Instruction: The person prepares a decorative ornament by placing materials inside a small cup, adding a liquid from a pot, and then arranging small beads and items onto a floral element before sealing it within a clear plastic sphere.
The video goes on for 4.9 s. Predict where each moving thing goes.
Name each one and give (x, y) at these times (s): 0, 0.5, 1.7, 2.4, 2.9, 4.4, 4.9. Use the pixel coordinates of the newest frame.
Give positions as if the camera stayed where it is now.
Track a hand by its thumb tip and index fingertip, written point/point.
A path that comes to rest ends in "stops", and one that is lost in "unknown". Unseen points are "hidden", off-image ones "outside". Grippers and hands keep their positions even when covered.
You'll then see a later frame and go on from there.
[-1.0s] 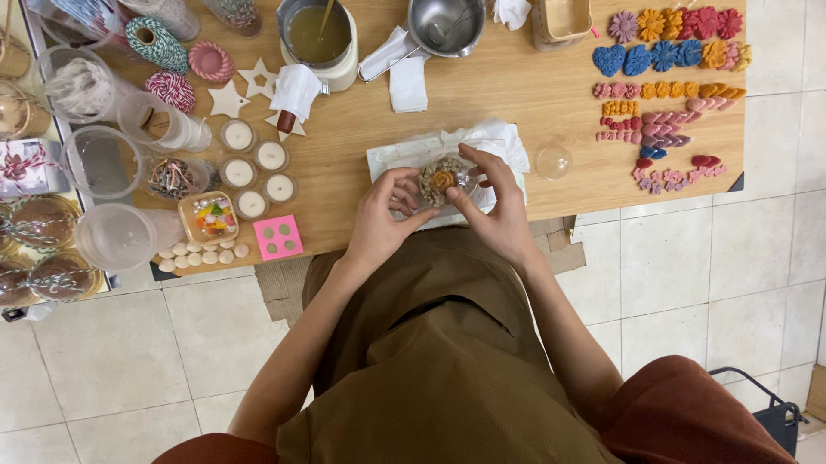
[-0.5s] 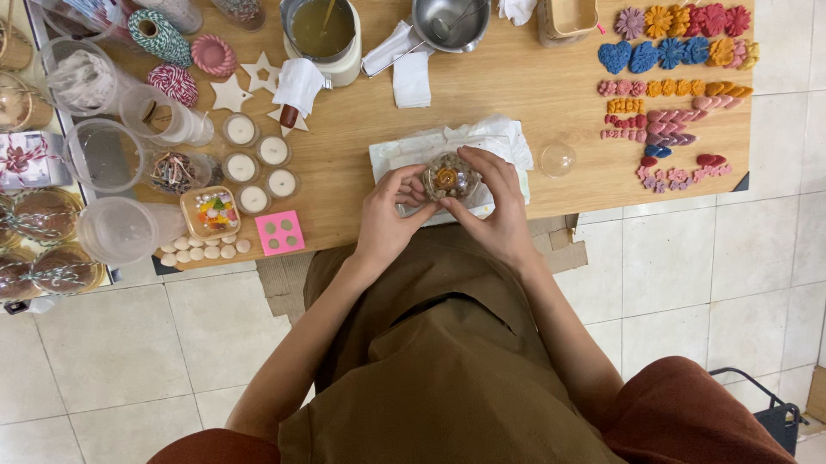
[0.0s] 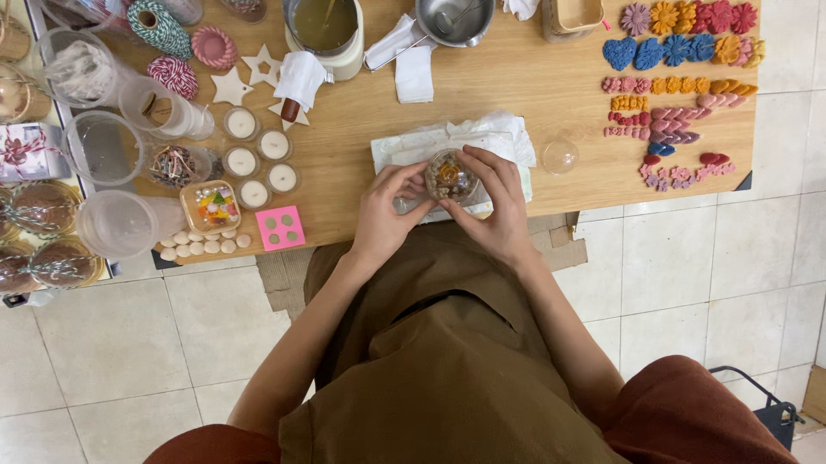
left hand: (433, 201)/(426, 163) (432, 203)/(427, 158) (439, 212)/(422, 146) (457, 204)/(448, 144) (459, 203)/(455, 150) stops
right hand: (444, 202)/(460, 153) (442, 202)/(455, 156) (444, 195)/(457, 145) (476, 194)/(480, 182) (487, 188)/(489, 178) (484, 185)/(486, 175) (490, 184)/(488, 171)

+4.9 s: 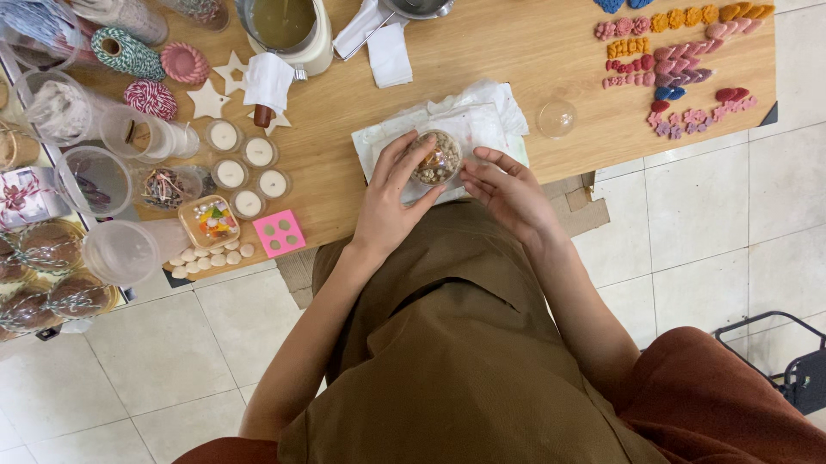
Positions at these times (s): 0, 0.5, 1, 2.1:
left hand: (444, 189)/(433, 139) (443, 189)/(436, 141) (442, 189)/(438, 142) (434, 195)/(408, 131)
right hand: (478, 167)/(476, 153) (470, 168)/(473, 152) (466, 163)/(461, 141) (418, 195)/(439, 125)

